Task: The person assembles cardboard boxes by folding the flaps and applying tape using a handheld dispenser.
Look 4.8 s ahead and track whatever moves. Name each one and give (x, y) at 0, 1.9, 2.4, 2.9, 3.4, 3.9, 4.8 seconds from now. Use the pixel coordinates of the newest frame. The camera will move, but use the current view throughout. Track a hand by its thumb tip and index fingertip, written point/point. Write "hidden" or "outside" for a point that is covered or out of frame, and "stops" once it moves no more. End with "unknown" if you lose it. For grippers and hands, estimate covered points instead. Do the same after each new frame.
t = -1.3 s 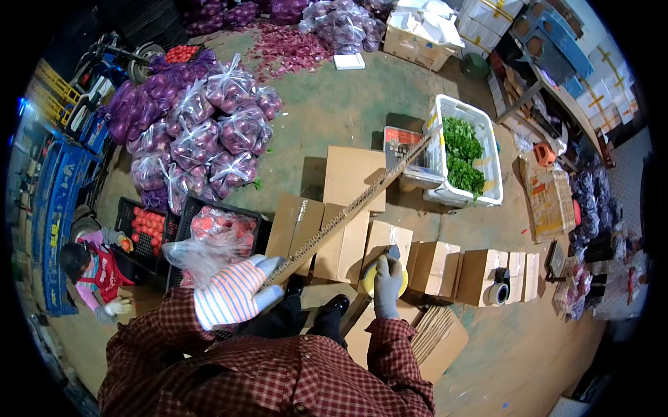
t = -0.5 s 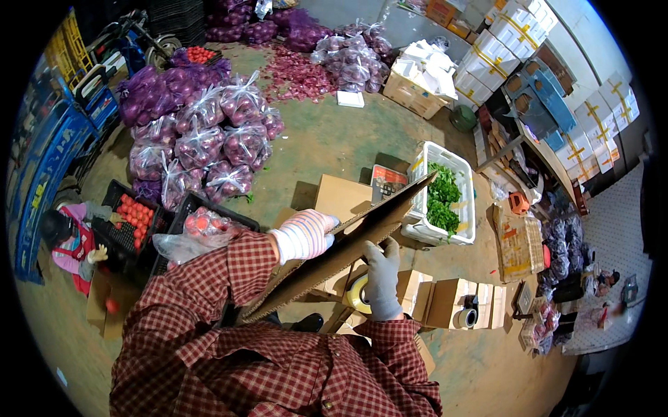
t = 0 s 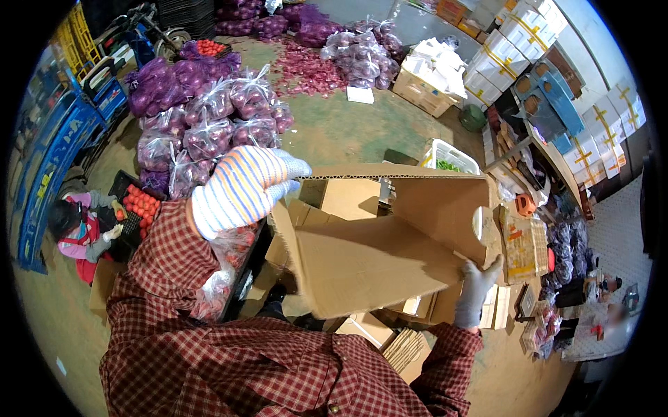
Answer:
brown cardboard box with notched flaps: (384, 238) (326, 213) (330, 215) (342, 203) (387, 279) (338, 355) (285, 376)
left hand: (292, 186)/(302, 172) (296, 236)/(264, 200) (222, 274)/(256, 233) (239, 212)/(243, 204) (289, 312)/(280, 292) (222, 408)/(213, 400) (204, 402)/(203, 403)
right hand: (471, 264)/(498, 253) (363, 263)/(380, 262) (389, 244)/(405, 231) (396, 246)/(391, 244) (453, 316)/(449, 301) (393, 379)/(393, 349) (343, 397)/(341, 377)

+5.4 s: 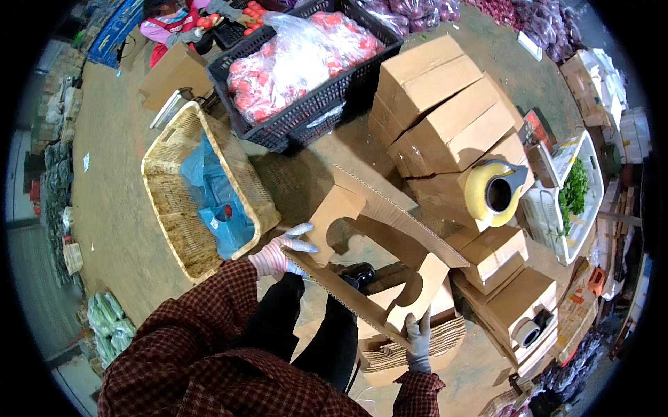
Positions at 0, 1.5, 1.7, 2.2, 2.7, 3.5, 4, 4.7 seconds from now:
brown cardboard box with notched flaps: (376, 255) (389, 235) (391, 238) (375, 234) (374, 233) (382, 239) stops
left hand: (304, 277)/(316, 253) (351, 231)/(342, 204) (355, 236)/(352, 204) (363, 260)/(375, 247) (359, 267)/(368, 257) (362, 217)/(369, 192) stops
right hand: (411, 316)/(425, 299) (408, 279)/(424, 279) (404, 282)/(418, 277) (421, 248)/(436, 240) (376, 262)/(395, 246) (429, 267)/(421, 264) (454, 254)/(470, 257) (493, 162)/(521, 173)

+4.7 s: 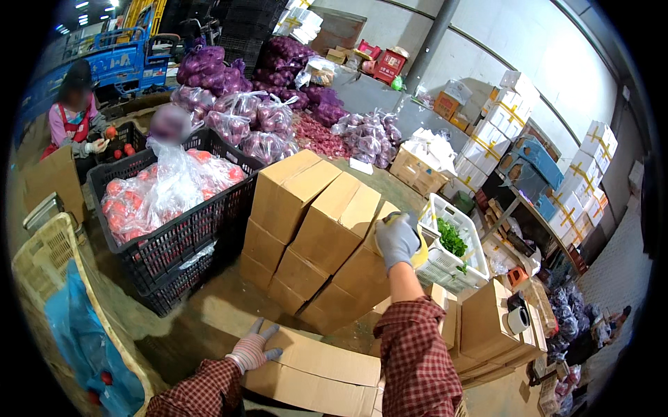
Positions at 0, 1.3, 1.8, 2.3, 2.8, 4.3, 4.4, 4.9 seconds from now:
brown cardboard box with notched flaps: (313, 372) (304, 371) (303, 369) (299, 370) (289, 367) (273, 377) stops
handheld tape dispenser with yellowish roll: (402, 240) (349, 379) (344, 377) (350, 382) (355, 377) (337, 368) (330, 368) (338, 368)
left hand: (280, 354)/(273, 328) (281, 354)/(274, 328) (281, 353)/(275, 328) (271, 355)/(271, 331) (264, 347)/(258, 326) (301, 354)/(303, 355) (291, 352)/(293, 352) (221, 331)/(219, 332)
right hand: (380, 223)/(406, 218) (385, 376)/(370, 371) (378, 368)/(368, 370) (370, 379)/(362, 379) (380, 377)/(371, 374) (352, 363)/(346, 363) (349, 365)/(340, 362) (360, 356)/(355, 360)

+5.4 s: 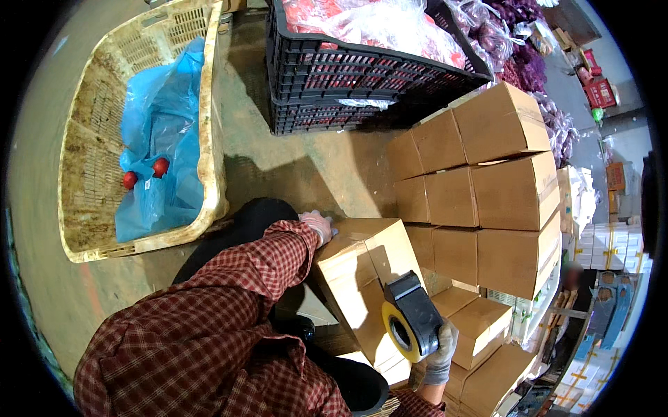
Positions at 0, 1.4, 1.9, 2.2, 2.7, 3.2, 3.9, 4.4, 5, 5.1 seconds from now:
brown cardboard box with notched flaps: (365, 287) (424, 314) (421, 313) (428, 320) (426, 314) (417, 318) (409, 292) stops
handheld tape dispenser with yellowish roll: (411, 318) (417, 381) (419, 396) (443, 411) (413, 380) hidden hidden hidden hidden hidden
left hand: (337, 227)/(328, 223) (370, 315)/(407, 276) (385, 331)/(426, 298) (383, 326)/(425, 297) (382, 326)/(425, 299) (357, 301)/(394, 271) (392, 369)/(412, 353) (388, 369)/(402, 356) (390, 371)/(409, 355) (392, 363)/(409, 344)
right hand: (444, 329)/(429, 320) (425, 387)/(423, 385) (433, 407)/(430, 401) outside/(454, 414) (427, 384)/(422, 384) (386, 307)/(387, 304) (380, 281)/(379, 280) (375, 277)/(374, 277) stops

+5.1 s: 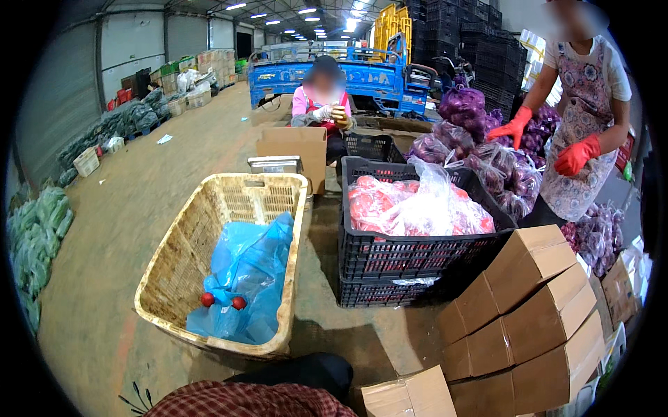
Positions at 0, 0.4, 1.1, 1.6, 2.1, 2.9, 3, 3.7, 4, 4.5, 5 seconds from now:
brown cardboard box with notched flaps: (407, 396) (411, 404) outside outside (418, 416) outside outside outside outside outside (416, 410)
left hand: outside outside/(432, 394) (439, 397)/(444, 376) (445, 390)/(439, 377) (435, 377)/(420, 369) outside outside (435, 381)/(431, 380) (425, 389)/(419, 387) (412, 408)/(413, 391) outside

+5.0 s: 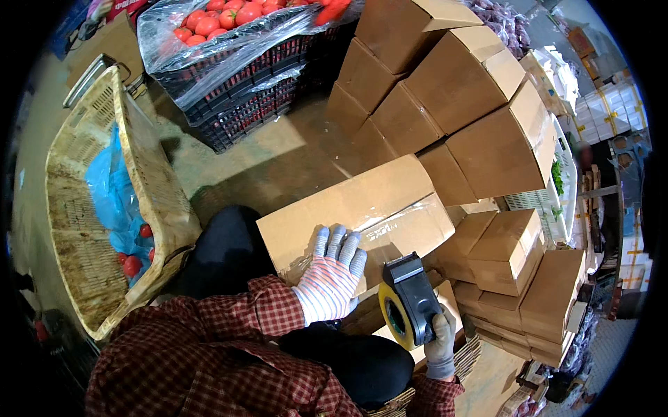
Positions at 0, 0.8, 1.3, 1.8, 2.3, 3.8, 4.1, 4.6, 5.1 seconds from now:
brown cardboard box with notched flaps: (355, 227) (363, 228) (336, 196) (310, 160) (295, 156) hidden hidden (559, 28) hidden
handheld tape dispenser with yellowish roll: (407, 302) (390, 306) (413, 322) (423, 345) hidden hidden (428, 329) (421, 352) (383, 393)
left hand: (356, 297)/(356, 252) (345, 290)/(351, 245) (330, 210)/(347, 174) (319, 229)/(331, 206) (327, 170)/(325, 157) unknown
right hand: (439, 317)/(425, 309) (407, 292)/(399, 298) (433, 318)/(423, 317) (446, 350)/(433, 347) (437, 306)/(432, 293) (458, 324)/(454, 313) (446, 347)/(445, 338) (439, 382)/(425, 379) (393, 412)/(393, 401)

